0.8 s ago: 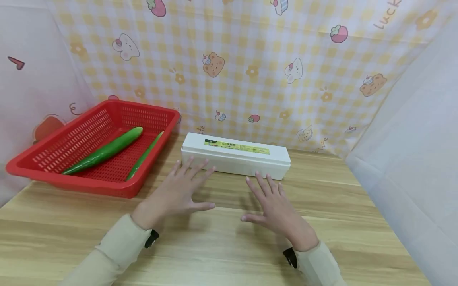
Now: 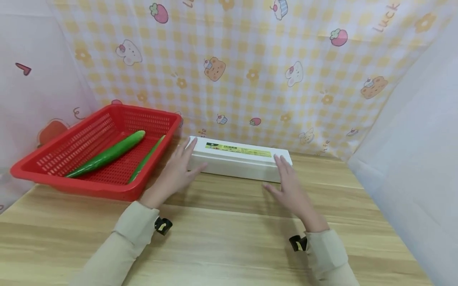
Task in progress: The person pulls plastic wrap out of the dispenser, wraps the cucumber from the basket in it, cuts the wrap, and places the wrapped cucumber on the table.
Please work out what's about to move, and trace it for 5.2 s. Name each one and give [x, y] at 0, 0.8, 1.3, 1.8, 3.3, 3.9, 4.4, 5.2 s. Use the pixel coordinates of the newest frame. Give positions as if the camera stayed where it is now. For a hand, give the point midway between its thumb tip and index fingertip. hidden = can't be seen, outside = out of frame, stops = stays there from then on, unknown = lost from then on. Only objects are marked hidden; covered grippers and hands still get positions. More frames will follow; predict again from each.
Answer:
left hand: [198, 151] [186, 142] [184, 145] [185, 144] [186, 146] [185, 138] [189, 137] [189, 138]
right hand: [267, 170] [285, 159] [287, 161] [288, 160] [288, 161] [289, 156] [283, 154] [287, 155]

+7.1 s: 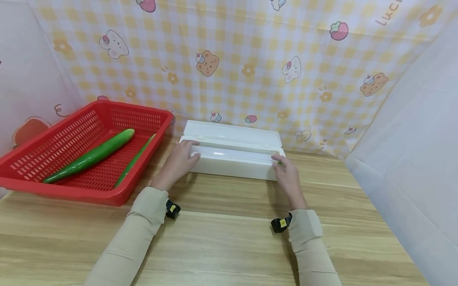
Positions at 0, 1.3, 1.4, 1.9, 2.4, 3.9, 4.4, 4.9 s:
right hand: [271, 160] [269, 161] [269, 160] [270, 158] [269, 160] [273, 153] [270, 157] [273, 150]

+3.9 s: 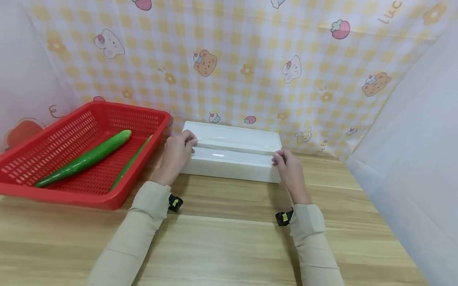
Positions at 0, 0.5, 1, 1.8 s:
clear plastic wrap sheet: [233, 155] [233, 154] [234, 151] [236, 139]
left hand: [193, 141] [195, 147] [193, 143] [192, 116]
right hand: [272, 155] [270, 159] [273, 151] [284, 128]

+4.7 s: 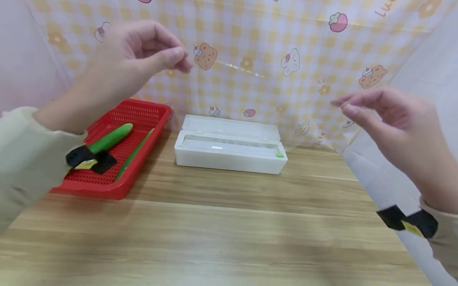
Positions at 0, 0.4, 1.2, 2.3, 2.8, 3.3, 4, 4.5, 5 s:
clear plastic wrap sheet: hidden [239, 148] [229, 199] [231, 212] [230, 215] [230, 217] [228, 218] [223, 209] [223, 209]

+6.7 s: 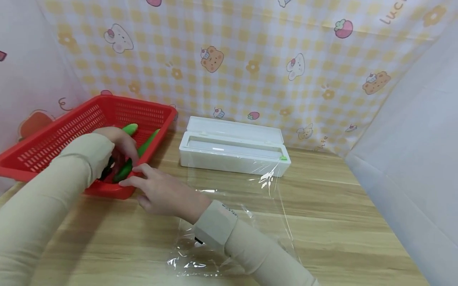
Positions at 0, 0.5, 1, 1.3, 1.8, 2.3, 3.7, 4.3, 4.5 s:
green cucumber: [138, 154] [129, 144] [126, 137] [121, 134] [121, 141] [121, 151] [240, 222] [244, 232] [243, 234]
left hand: [128, 167] [123, 148] [112, 134] [100, 134] unknown
right hand: [124, 192] [125, 193] [127, 193] [164, 181] [190, 148] [186, 138] [275, 221] [278, 236] [276, 238]

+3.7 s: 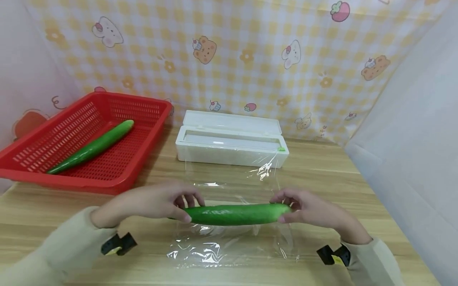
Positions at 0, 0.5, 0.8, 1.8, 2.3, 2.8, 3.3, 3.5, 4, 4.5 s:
clear plastic wrap sheet: [232, 200] [232, 200] [232, 200] [232, 200] [233, 202] [233, 202] [232, 197] [233, 197] [232, 192] [234, 191]
green cucumber: [231, 214] [237, 226] [236, 228] [234, 229] [233, 229] [234, 230] [234, 230] [234, 230] [235, 227] [237, 227]
left hand: [193, 216] [202, 225] [203, 227] [200, 231] [199, 230] [203, 230] [212, 252] [212, 247] [211, 233] [209, 230]
right hand: [271, 213] [275, 228] [274, 230] [258, 236] [250, 266] [251, 262] [250, 248] [249, 241] [249, 236] [269, 232]

